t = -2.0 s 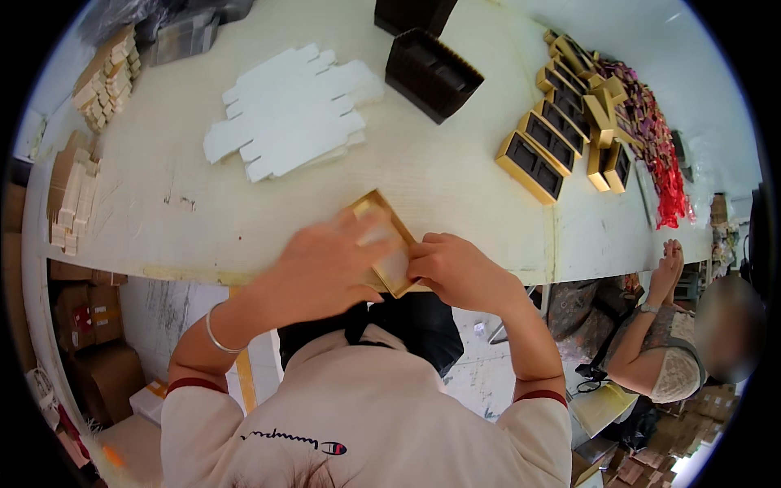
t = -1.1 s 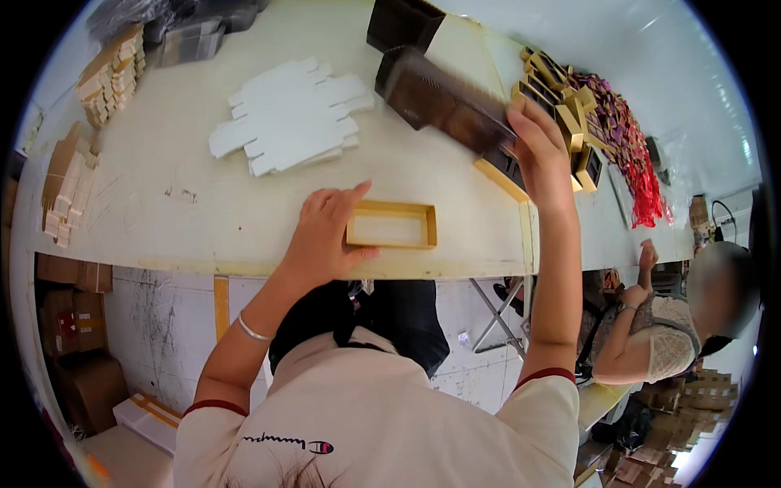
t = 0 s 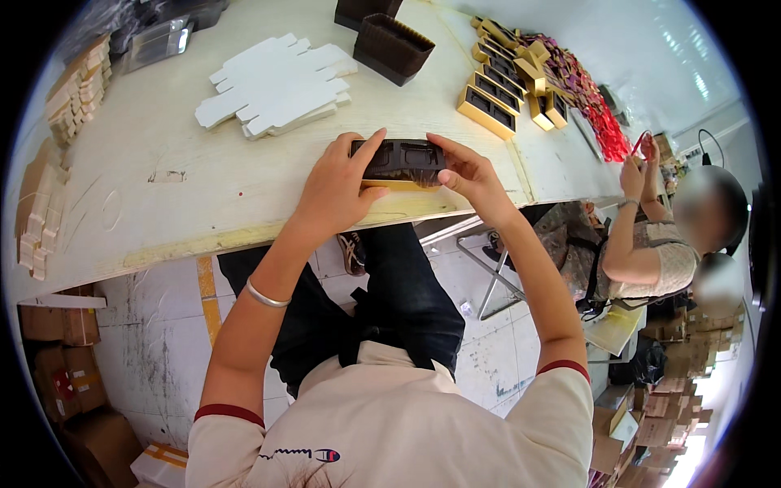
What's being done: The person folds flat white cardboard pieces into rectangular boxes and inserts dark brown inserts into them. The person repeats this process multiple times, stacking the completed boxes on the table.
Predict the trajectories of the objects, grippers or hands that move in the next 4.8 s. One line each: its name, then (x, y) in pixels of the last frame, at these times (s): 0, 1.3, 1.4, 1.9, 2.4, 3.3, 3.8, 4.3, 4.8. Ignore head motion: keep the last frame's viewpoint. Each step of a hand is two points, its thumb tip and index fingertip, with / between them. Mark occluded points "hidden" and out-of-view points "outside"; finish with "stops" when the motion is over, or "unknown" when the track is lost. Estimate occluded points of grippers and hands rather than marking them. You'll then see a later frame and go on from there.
gold cardboard box: (398, 173) (484, 94) (503, 77) (521, 62) stops
dark brown plastic insert: (398, 159) (513, 78) (531, 64) hidden hidden hidden hidden hidden hidden
white and gold cardboard box: (277, 83) (277, 83) (277, 83) (274, 83) (268, 91) (368, 157) (371, 181) (394, 191) (376, 197)
left hand: (381, 189)/(383, 133) (351, 187)/(352, 134) (342, 196)/(345, 144) (352, 199)/(345, 168) unknown
right hand: (434, 179)/(424, 142) (507, 118)/(522, 83) (498, 96)/(519, 60) (310, 122)/(298, 86) (318, 116)/(304, 102) (406, 210)/(404, 189) (406, 236)/(397, 218) (418, 233)/(398, 193) (387, 208)/(391, 185)

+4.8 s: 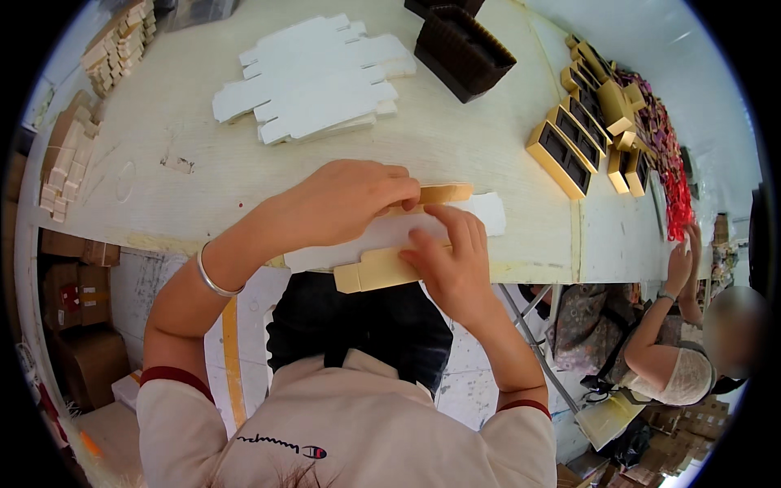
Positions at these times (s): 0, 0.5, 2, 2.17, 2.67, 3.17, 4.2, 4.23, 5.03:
white and gold cardboard box: (397, 238) (396, 225) (403, 217) (408, 218) (407, 213) (412, 205) stops
left hand: (385, 212)/(397, 207) (395, 288)/(388, 270) (392, 287)/(397, 266) (395, 285)/(393, 276) (399, 292)/(404, 257) (398, 279)/(402, 261) (377, 273)/(384, 252) (377, 274)/(383, 254) (404, 269)/(408, 254)
right hand: (407, 253)/(417, 229) (412, 275)/(411, 259) (406, 282)/(413, 269) (411, 294)/(410, 274) (415, 283)/(418, 272) (414, 279)/(414, 251) (454, 267)/(444, 236) (448, 272)/(438, 242) (431, 288)/(419, 268)

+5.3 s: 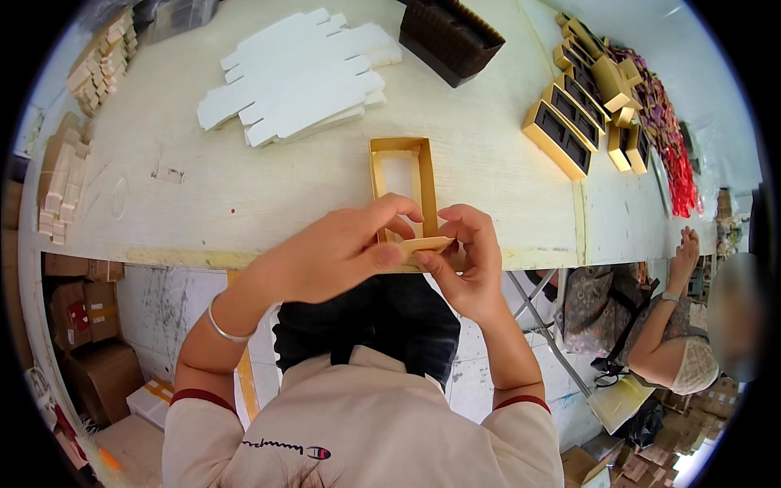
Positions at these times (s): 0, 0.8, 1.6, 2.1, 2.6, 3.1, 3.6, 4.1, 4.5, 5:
white and gold cardboard box: (405, 201) (409, 190) (415, 204) (410, 214) (406, 208) (404, 210) (410, 241) (414, 241) (395, 240) (393, 228)
dark brown plastic insert: (455, 29) (455, 29) (455, 29) (455, 29) (448, 26) (528, 75) (421, 226) (421, 226) (401, 229) (396, 220)
left hand: (399, 249)/(411, 215) (400, 245)/(404, 231) (390, 268)/(377, 253) (376, 253)/(383, 223) (364, 240)/(365, 181) (367, 243)/(371, 162) (384, 254)/(403, 176) (385, 258)/(408, 179) (357, 246)/(397, 179) (392, 280)/(411, 186)
right hand: (415, 254)/(437, 219) (415, 250)/(418, 228) (427, 273)/(422, 255) (453, 249)/(456, 233) (466, 49)/(477, 53) (593, 57)/(574, 51) (458, 240)/(456, 184) (462, 265)/(446, 219) (457, 260)/(441, 230) (428, 267)/(421, 232)

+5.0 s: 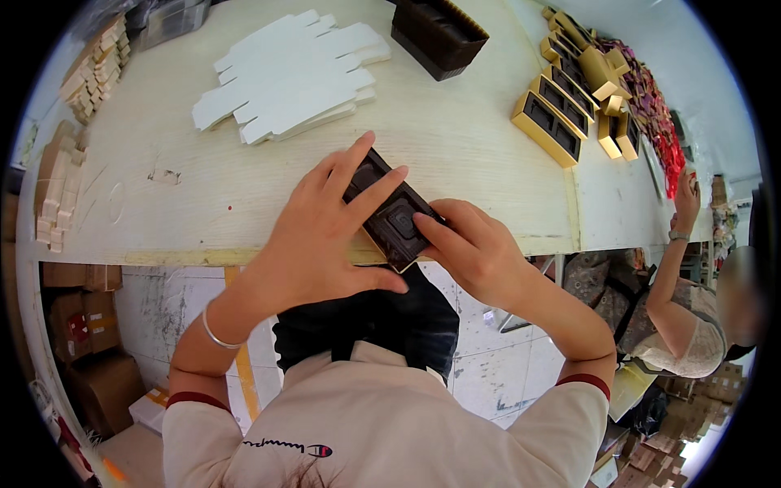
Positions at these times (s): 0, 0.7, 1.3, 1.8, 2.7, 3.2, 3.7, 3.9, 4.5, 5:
white and gold cardboard box: (388, 216) (378, 210) (377, 217) (584, 58) (570, 52) stops
dark brown plastic insert: (390, 210) (382, 201) (379, 210) (587, 52) (574, 47) stops
white and gold cardboard box: (293, 74) (293, 74) (293, 74) (293, 73) (379, 197) (383, 191) (379, 246) (381, 230) (376, 213) (385, 215)
left hand: (389, 272)/(404, 177) (380, 264)/(409, 193) (397, 270)/(389, 199) (299, 137)/(289, 102) (363, 257)/(367, 247) (366, 229)/(366, 214) (346, 229)/(357, 219) (362, 193)/(377, 190) (380, 249)/(377, 229) (363, 230)/(361, 192)
right hand: (424, 257)/(416, 222) (424, 261)/(404, 224) (396, 279)/(407, 220) (585, 109)/(607, 74) (420, 262)/(415, 239) (413, 232)/(415, 223) (445, 287)/(433, 257) (418, 291)/(419, 266) (405, 266)/(396, 244) (400, 238)/(418, 234)

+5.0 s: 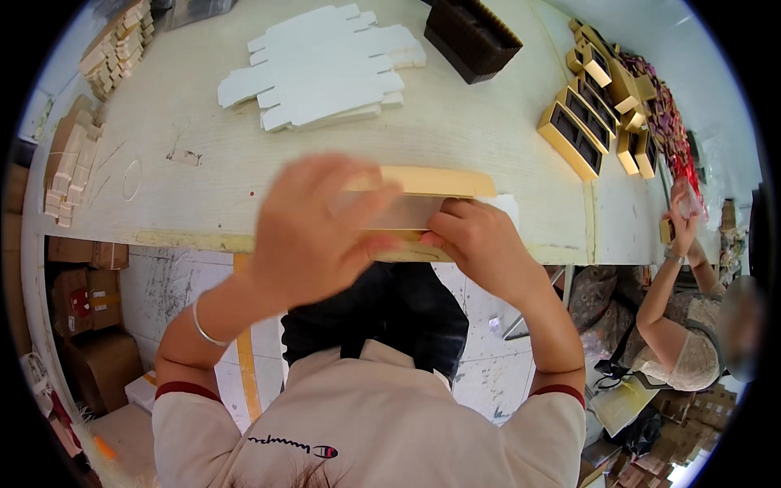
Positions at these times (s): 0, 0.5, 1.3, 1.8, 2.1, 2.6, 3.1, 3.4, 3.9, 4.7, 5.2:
white and gold cardboard box: (409, 212) (408, 205) (413, 192) (420, 184) (424, 185) (424, 191) (421, 216) (408, 201) (407, 197) (412, 192) (416, 189)
left hand: (390, 225)/(391, 187) (373, 207)/(403, 186) (397, 250)/(397, 242) (408, 249)/(409, 219) (409, 238)/(413, 217) (395, 253)/(388, 242) (380, 270)/(373, 248) (386, 264)/(400, 239) (395, 259)/(392, 250) (415, 255)/(419, 226) (393, 243)/(405, 207)
right hand: (423, 236)/(441, 233) (403, 264)/(411, 250) (426, 274)/(412, 244) (421, 251)/(427, 235) (421, 250)/(421, 227) (421, 258)/(430, 250) (458, 250)/(460, 223) (419, 291)/(422, 280) (426, 251)/(430, 242) (422, 254)/(429, 240) (412, 248)/(423, 219)

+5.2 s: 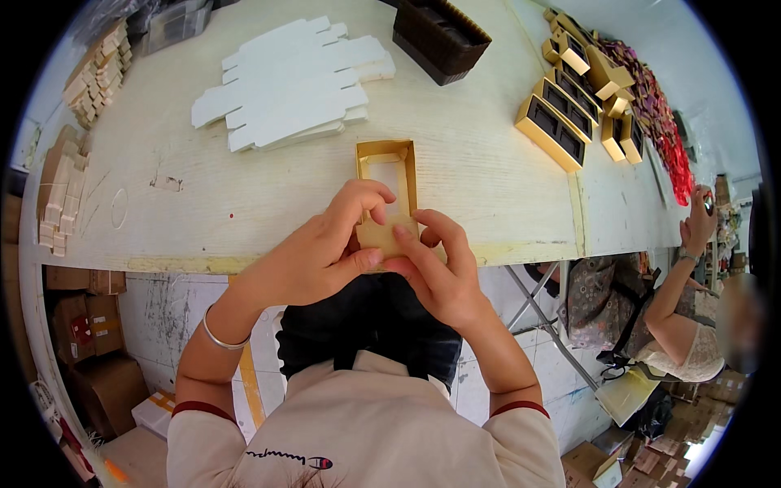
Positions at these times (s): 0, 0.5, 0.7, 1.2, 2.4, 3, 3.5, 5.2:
white and gold cardboard box: (387, 201) (387, 202) (391, 199) (390, 203) (407, 207) (398, 219) (400, 235) (367, 216)
dark brown plastic insert: (445, 27) (445, 27) (445, 27) (445, 27) (449, 10) (457, 222) (399, 225) (373, 208)
left hand: (372, 256)/(380, 219) (375, 267)/(372, 264) (363, 262)/(369, 257) (375, 268)/(370, 262) (382, 251)/(382, 181) (375, 263)/(380, 174) (374, 259)/(389, 176) (371, 245)/(391, 195)
right hand: (392, 260)/(400, 229) (399, 270)/(405, 263) (398, 269)/(405, 262) (413, 268)/(405, 261) (457, 52)/(473, 52) (495, 172)/(491, 195) (454, 256)/(441, 218) (398, 258)/(404, 231)

